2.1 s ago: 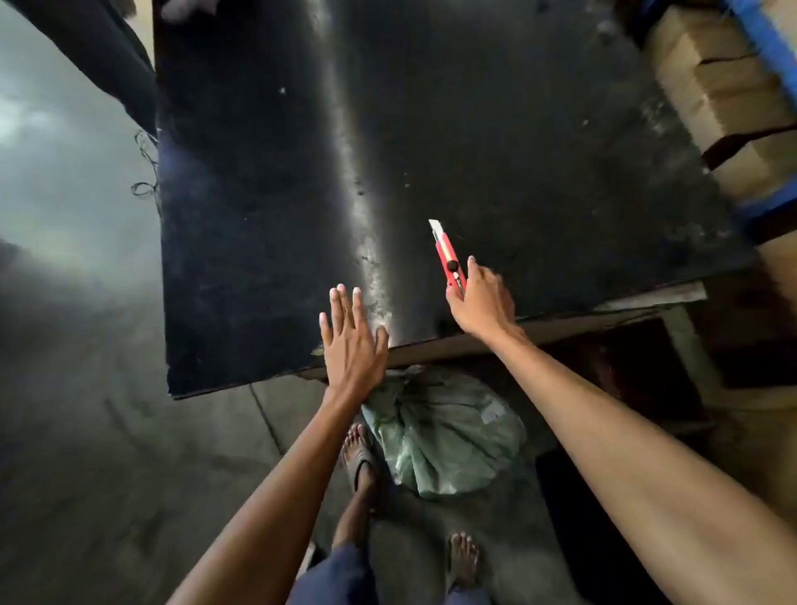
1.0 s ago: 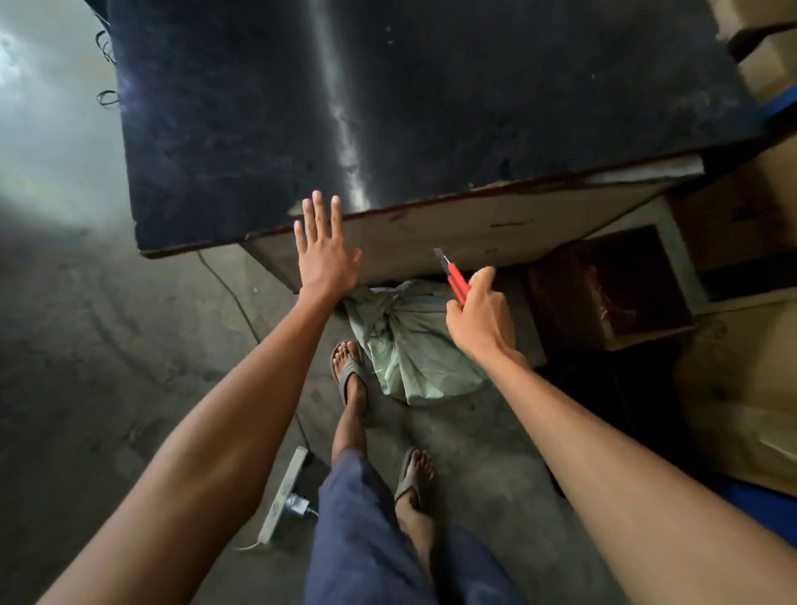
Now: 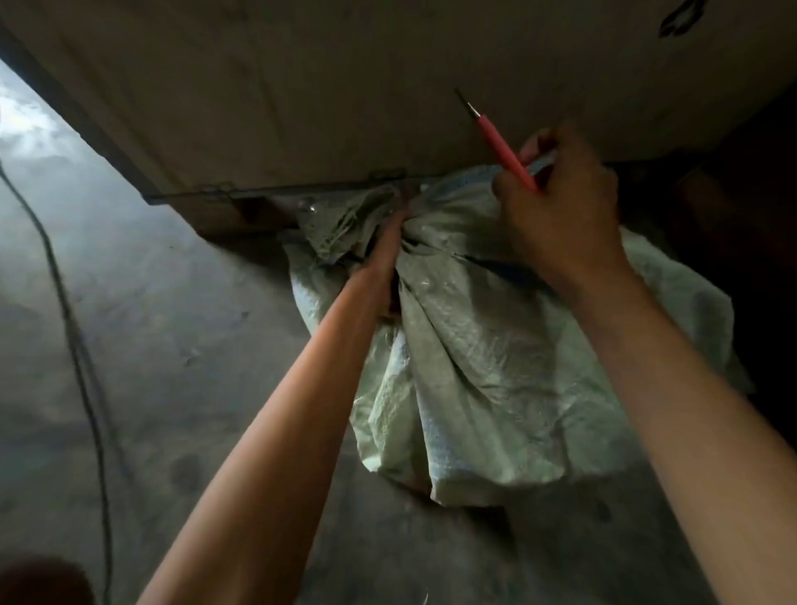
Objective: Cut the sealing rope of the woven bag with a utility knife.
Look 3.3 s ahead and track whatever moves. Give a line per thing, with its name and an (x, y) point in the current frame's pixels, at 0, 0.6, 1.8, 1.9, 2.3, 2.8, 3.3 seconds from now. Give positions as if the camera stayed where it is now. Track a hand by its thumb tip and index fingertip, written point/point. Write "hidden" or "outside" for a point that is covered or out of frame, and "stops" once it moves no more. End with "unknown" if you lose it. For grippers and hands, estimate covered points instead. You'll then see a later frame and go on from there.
red utility knife: (503, 150) (667, 115) (559, 349) (551, 359) (564, 379) (587, 383) (581, 346)
green woven bag: (498, 343) (513, 362) (448, 383) (445, 385) (434, 378) stops
red sealing rope: hidden hidden (397, 205) (393, 206) (388, 204) (397, 201) (391, 169)
left hand: (411, 201)/(436, 232) (510, 236)/(534, 233) (334, 95)/(402, 137) (300, 72)/(388, 130) (269, 76)/(383, 125) (281, 82)/(383, 106) (259, 72)/(355, 78)
right hand: (500, 170)/(515, 157) (662, 135)/(682, 104) (508, 365)/(595, 307) (497, 383)/(600, 327) (496, 395)/(634, 350) (533, 395)/(654, 337) (533, 355)/(636, 312)

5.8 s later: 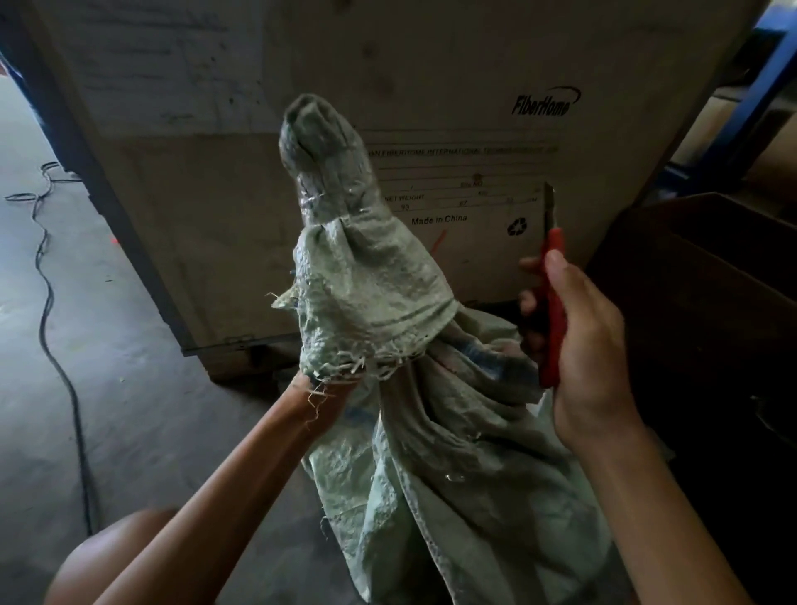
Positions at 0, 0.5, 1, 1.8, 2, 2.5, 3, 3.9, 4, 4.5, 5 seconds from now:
red utility knife: (553, 287) (564, 274) (486, 303) (470, 309) (470, 301) (445, 319) (443, 318) (441, 335) (440, 338) (424, 358) (485, 318)
green woven bag: hidden (447, 399) (431, 422) (413, 442) (414, 445) (411, 448) (414, 448) (417, 456) (416, 459) (414, 452) (428, 452)
red sealing rope: hidden hidden (344, 284) (327, 370) (322, 394) (309, 457) stops
right hand: (555, 255)/(520, 267) (481, 289)/(521, 285) (411, 330)/(464, 319) (452, 312)/(438, 335) (462, 307)/(438, 314) (436, 325)/(428, 305) (439, 323)/(430, 310) (429, 340)/(425, 329) (427, 342)/(423, 328) (412, 365)/(415, 362) (470, 322)/(458, 336)

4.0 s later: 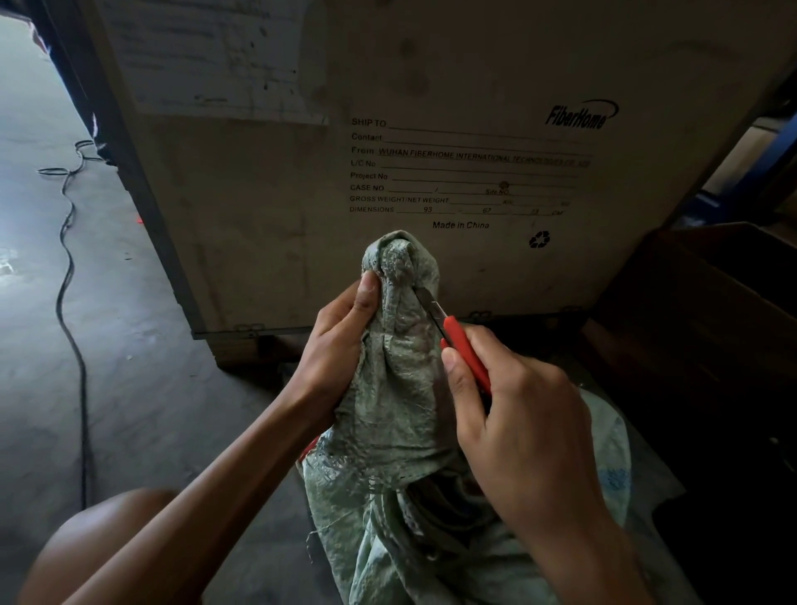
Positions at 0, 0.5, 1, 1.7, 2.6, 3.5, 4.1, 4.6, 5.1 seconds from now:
red utility knife: (458, 343) (439, 363) (507, 326) (520, 324) (535, 315) (558, 316) (571, 298) (500, 334) (511, 328)
green woven bag: (421, 468) (418, 460) (433, 461) (458, 481) (449, 468) (446, 468) (446, 471) (442, 473) (434, 457)
left hand: (373, 276)/(410, 290) (347, 263)/(389, 288) (376, 273)/(418, 280) (449, 318)/(439, 355) (406, 296)/(423, 318) (410, 301)/(428, 287) (411, 311)/(403, 294) (379, 280)/(431, 303) (386, 274)/(411, 282)
right hand: (445, 346)/(441, 332) (426, 368)/(429, 366) (492, 329)/(477, 343) (487, 314)/(486, 333) (490, 314)/(501, 315) (481, 336)/(517, 341) (554, 298)/(524, 318) (492, 337)/(468, 360) (501, 334)/(492, 307)

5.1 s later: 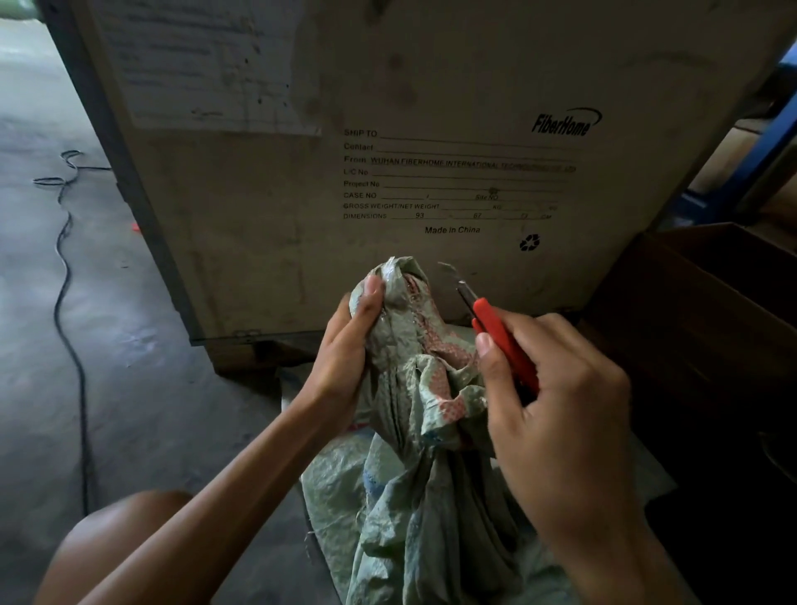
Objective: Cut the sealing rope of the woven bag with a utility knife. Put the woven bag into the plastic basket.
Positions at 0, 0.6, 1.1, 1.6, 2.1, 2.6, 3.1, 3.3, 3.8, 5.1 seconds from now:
red utility knife: (494, 331) (458, 364) (458, 380) (475, 411) (533, 364) (541, 350) (558, 353) (554, 349) (580, 344) outside
green woven bag: (426, 455) (426, 466) (432, 469) (434, 485) (442, 474) (463, 481) (469, 491) (467, 479) (469, 482) (437, 483)
left hand: (377, 280)/(403, 287) (378, 281)/(396, 291) (378, 287)/(390, 298) (384, 294)/(388, 309) (386, 294)/(401, 320) (451, 349)/(458, 343) (423, 334)/(443, 374) (414, 320)/(441, 344) (436, 382)/(434, 368) (456, 396)/(434, 391)
right hand: (485, 336)/(477, 310) (444, 366)/(446, 309) (438, 381)/(436, 334) (450, 402)/(437, 349) (510, 357)/(505, 306) (473, 357)/(506, 339) (507, 361)/(499, 342) (489, 359)/(498, 341) (533, 359)/(555, 330) outside

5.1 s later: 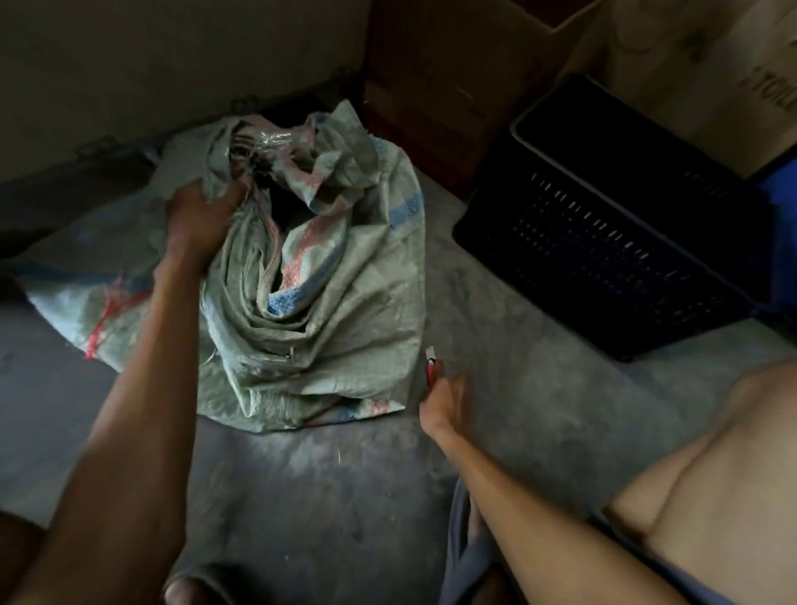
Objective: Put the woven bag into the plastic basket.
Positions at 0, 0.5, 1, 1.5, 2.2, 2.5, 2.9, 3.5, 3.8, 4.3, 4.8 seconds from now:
green woven bag: (274, 281) (273, 283) (309, 239) (322, 195) (283, 222) (278, 249) (281, 246) (290, 260) (289, 259) (262, 219) (278, 244)
left hand: (247, 180)/(225, 192) (250, 119)/(246, 129) (363, 35)/(308, 5) outside/(227, 42) (47, 43)/(117, 79) (147, 71)/(200, 80) (5, 45)/(49, 85) (136, 146)/(134, 146) (96, 129)/(88, 142) (116, 104)/(140, 118) (275, 224)/(240, 208)
right hand: (431, 388)/(436, 371) (415, 211)/(389, 233) outside outside (385, 52)/(387, 51) (248, 117)/(262, 64) (378, 103)/(373, 88) (309, 92)/(303, 58) (376, 70)/(368, 60) (303, 85)/(296, 55) (278, 188)/(307, 141)

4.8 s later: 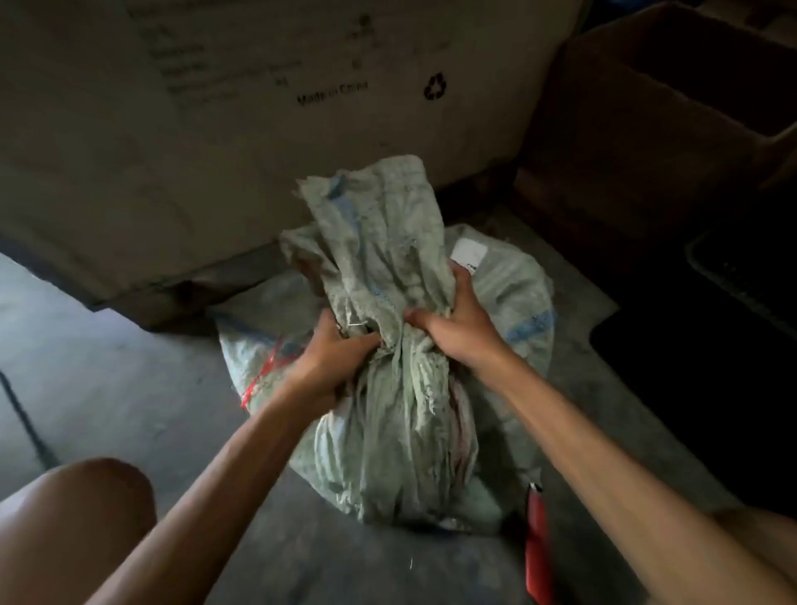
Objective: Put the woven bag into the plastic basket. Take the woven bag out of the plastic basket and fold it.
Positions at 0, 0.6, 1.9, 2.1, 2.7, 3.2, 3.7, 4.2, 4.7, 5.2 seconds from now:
green woven bag: (392, 355) hidden hidden hidden hidden outside (795, 523) outside hidden outside
red sealing rope: (260, 375) (66, 145) hidden hidden hidden hidden hidden hidden hidden hidden

